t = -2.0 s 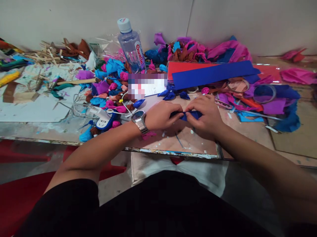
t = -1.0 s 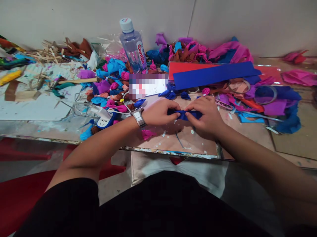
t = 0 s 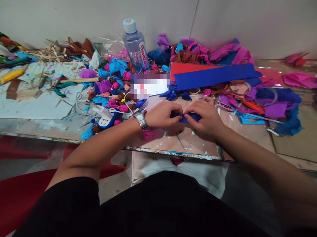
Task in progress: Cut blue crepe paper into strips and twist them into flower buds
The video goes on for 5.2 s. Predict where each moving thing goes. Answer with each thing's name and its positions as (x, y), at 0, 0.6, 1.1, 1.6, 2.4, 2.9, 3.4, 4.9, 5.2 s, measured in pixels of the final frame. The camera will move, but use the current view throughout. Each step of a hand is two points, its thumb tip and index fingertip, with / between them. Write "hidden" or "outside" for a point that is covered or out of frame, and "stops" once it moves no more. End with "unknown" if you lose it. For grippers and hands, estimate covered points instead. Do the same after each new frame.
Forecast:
left hand: (182, 118)/(180, 119) (183, 117)/(183, 119) (183, 117)/(180, 123) (184, 119)/(181, 125) (184, 121)/(180, 124) (181, 124)/(183, 126) (183, 119)/(181, 124) stops

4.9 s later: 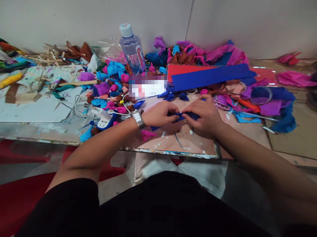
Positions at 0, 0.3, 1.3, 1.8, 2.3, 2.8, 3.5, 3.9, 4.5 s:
left hand: (180, 119)/(178, 121) (181, 116)/(178, 122) (181, 116)/(177, 122) (182, 112)/(177, 119) (181, 113)/(177, 118) (181, 115)/(179, 119) (178, 118)/(178, 120) (180, 114)/(179, 118) (179, 113)/(179, 115)

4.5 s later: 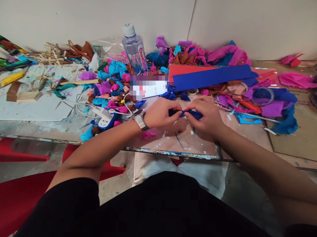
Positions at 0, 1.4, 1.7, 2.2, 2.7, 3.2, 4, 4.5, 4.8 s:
blue crepe paper strip: (184, 114) (181, 117) (180, 118) (181, 117) (182, 114) (183, 116) (182, 111) (183, 108) (183, 103)
left hand: (181, 113)/(180, 115) (183, 119)/(181, 122) (182, 122)/(180, 121) (185, 116)/(180, 121) (181, 117)/(179, 122) (183, 117)/(178, 124) (183, 103)/(180, 102) (180, 102)/(177, 104) (177, 89)/(171, 94)
right hand: (186, 113)/(185, 112) (185, 115)/(182, 115) (185, 116)/(182, 116) (185, 116)/(182, 116) (186, 113)/(184, 112) (186, 115)/(186, 118) (189, 111)/(188, 112) (192, 108)/(192, 111) (194, 107)/(194, 110)

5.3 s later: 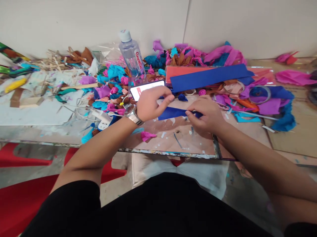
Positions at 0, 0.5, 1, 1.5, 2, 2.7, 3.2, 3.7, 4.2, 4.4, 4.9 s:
blue crepe paper strip: (178, 113) (180, 116) (179, 118) (178, 119) (177, 119) (178, 117) (187, 115) stops
left hand: (174, 99)/(172, 99) (178, 113)/(174, 115) (180, 118)/(175, 123) (182, 119)/(180, 122) (183, 115)/(179, 121) (183, 115)/(178, 121) (180, 114)/(176, 119) (179, 114)/(178, 116) (181, 116)/(178, 118) (181, 116)/(177, 118) (179, 118)/(177, 119)
right hand: (187, 112)/(187, 115) (184, 114)/(185, 117) (181, 116)/(181, 117) stops

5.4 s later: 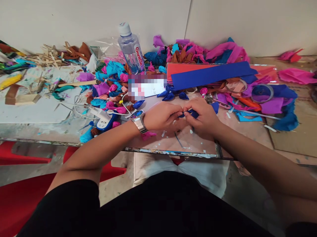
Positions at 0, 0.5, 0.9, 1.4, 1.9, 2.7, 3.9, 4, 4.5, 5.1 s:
blue crepe paper strip: (190, 114) (189, 115) (187, 114) (186, 116) (184, 115) (181, 115) (181, 115) (181, 115) (190, 113) (192, 112)
left hand: (181, 114)/(178, 120) (182, 114)/(178, 119) (182, 112)/(178, 118) (183, 113)/(177, 118) (183, 114)/(178, 119) (178, 116)/(181, 117) (183, 115)/(178, 119) (182, 115)/(178, 119) (180, 112)/(178, 115) (180, 111)/(179, 112)

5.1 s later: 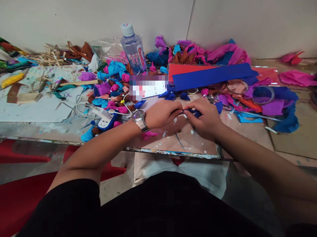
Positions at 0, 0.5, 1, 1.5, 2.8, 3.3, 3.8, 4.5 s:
blue crepe paper strip: (193, 113) (192, 113) (190, 111) (187, 109) (187, 113) (193, 112) stops

